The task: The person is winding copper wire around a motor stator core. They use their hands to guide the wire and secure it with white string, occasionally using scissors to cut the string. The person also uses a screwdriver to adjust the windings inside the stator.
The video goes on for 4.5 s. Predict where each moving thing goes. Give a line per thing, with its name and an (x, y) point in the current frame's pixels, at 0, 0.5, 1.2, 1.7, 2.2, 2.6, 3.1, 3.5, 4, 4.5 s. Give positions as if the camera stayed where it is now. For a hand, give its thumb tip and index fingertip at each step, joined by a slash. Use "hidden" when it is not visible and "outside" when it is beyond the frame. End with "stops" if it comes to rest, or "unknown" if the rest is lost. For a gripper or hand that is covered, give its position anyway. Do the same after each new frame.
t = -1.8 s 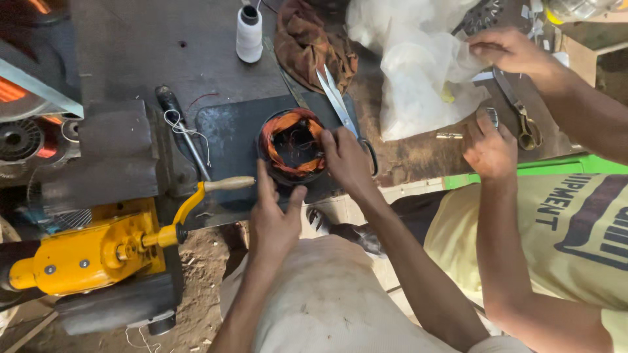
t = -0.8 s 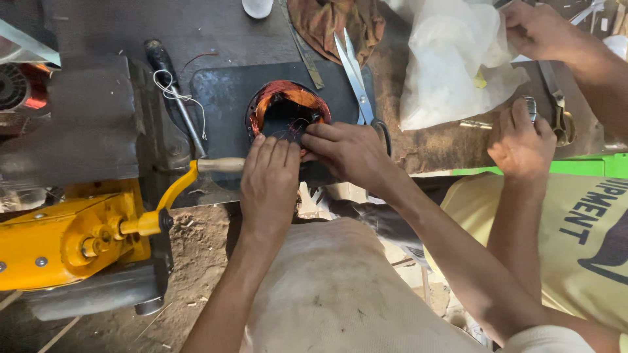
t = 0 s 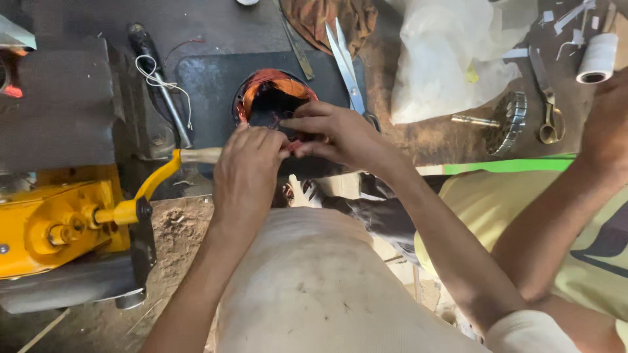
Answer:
motor stator with copper windings: (275, 109) (281, 117) (283, 116) (300, 142) (311, 138) (310, 105) (287, 112) (288, 117) (296, 118) (296, 111)
left hand: (290, 154)/(285, 142) (263, 162)/(270, 139) (285, 152)/(259, 108) (294, 23)/outside (299, 116)/(288, 91) (294, 154)/(297, 115) (289, 154)/(289, 141) (294, 152)/(293, 140) (307, 155)/(302, 158) (306, 159)/(300, 136)
right hand: (304, 164)/(291, 130) (289, 167)/(291, 136) (312, 138)/(319, 101) (337, 134)/(331, 117) (349, 95)/(319, 92) (319, 145)/(328, 108) (307, 156)/(303, 127) (314, 154)/(301, 129) (319, 154)/(312, 140) (322, 153)/(313, 133)

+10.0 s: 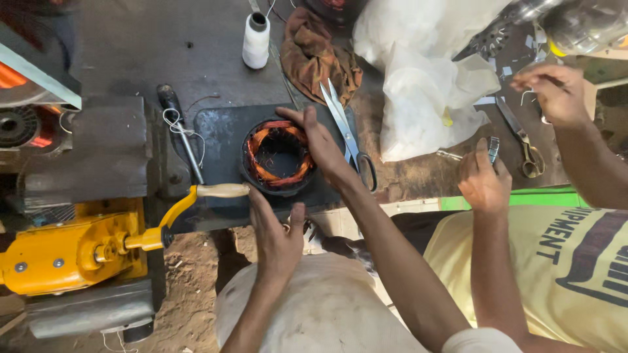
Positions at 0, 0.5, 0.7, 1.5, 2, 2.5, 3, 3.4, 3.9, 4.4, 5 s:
motor stator with copper windings: (279, 156) (298, 155) (293, 145) (282, 145) (280, 146) (284, 155) (288, 160) (288, 162) (280, 156) (286, 151) (289, 165)
left hand: (298, 208)/(250, 187) (279, 154)/(249, 133) (294, 175)/(255, 142) (288, 201)/(289, 179) (267, 254)/(268, 235) (282, 222)/(278, 199) (244, 184)/(248, 162) (245, 184)/(255, 179) (234, 162)/(213, 138) (291, 197)/(285, 168) (286, 189)/(281, 180)
right hand: (316, 106)/(282, 110) (339, 153)/(335, 134) (325, 175)/(331, 143) (309, 180)/(302, 165) (258, 142)/(280, 75) (269, 139)/(281, 81) (275, 132)/(290, 100) (272, 132)/(285, 109) (287, 121)/(285, 106) (294, 194)/(293, 169) (304, 193)/(307, 174)

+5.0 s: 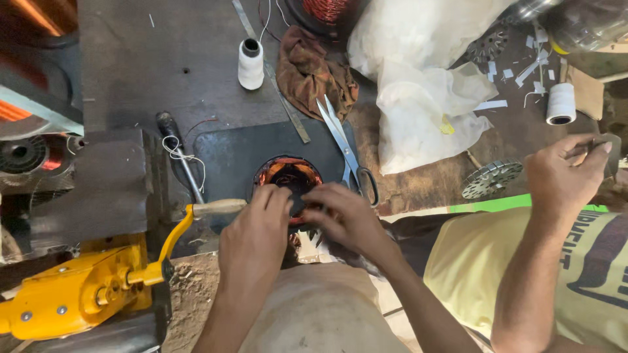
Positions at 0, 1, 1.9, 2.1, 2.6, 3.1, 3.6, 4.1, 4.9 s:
motor stator with copper windings: (287, 190) (293, 215) stops
left hand: (286, 214)/(281, 205) (248, 93)/(257, 107) (257, 136)/(256, 129) (252, 139)/(249, 134) (249, 128)/(246, 120) (229, 78)/(221, 62) (265, 145)/(256, 132) (253, 159)/(253, 147) (232, 159)/(228, 146)
right hand: (304, 217)/(306, 198) (284, 151)/(278, 148) (277, 145)/(275, 142) (280, 134)/(280, 134) (272, 143)/(266, 137) (273, 133)/(270, 130) (271, 136)/(267, 131) (275, 159)/(273, 147) (306, 123)/(298, 114)

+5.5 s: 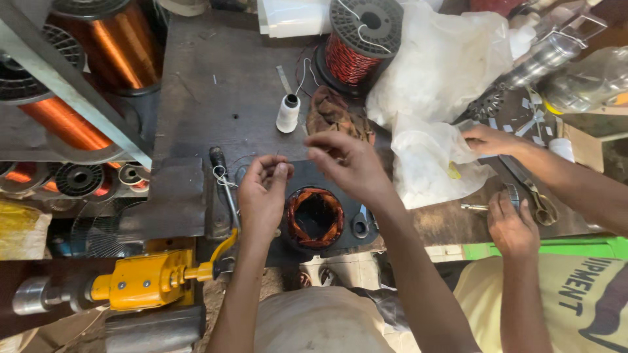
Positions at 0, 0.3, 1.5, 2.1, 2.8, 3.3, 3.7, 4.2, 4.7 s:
left hand: (285, 166)/(285, 162) (274, 164)/(277, 150) (247, 165)/(256, 144) (309, 184)/(313, 178) (357, 168)/(360, 163) (360, 146)/(359, 143) (350, 80)/(341, 87) (314, 228)/(302, 217) (333, 173)/(333, 170)
right hand: (315, 151)/(312, 140) (298, 160)/(293, 155) (344, 104)/(332, 93) (330, 191)/(332, 191) (420, 105)/(414, 109) (410, 125)/(404, 127) (319, 202)/(315, 197) (415, 107)/(418, 102) (322, 202)/(319, 191)

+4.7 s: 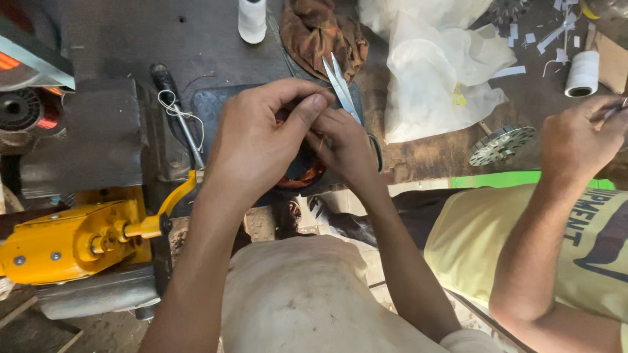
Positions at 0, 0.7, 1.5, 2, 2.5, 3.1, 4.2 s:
motor stator with copper windings: (293, 157) (279, 142) (289, 146) (291, 148) (288, 140) (303, 143) (293, 121)
left hand: (322, 95)/(323, 90) (265, 165)/(271, 160) (265, 177)/(271, 167) (280, 185)/(284, 175) (287, 192)/(292, 161) (286, 165)/(262, 137) (293, 178)/(297, 141)
right hand: (308, 132)/(304, 118) (554, 9)/(534, 5) (275, 188)/(282, 169) (303, 191)/(303, 170) (320, 186)/(324, 153) (344, 159)/(333, 162) (316, 182)/(316, 152)

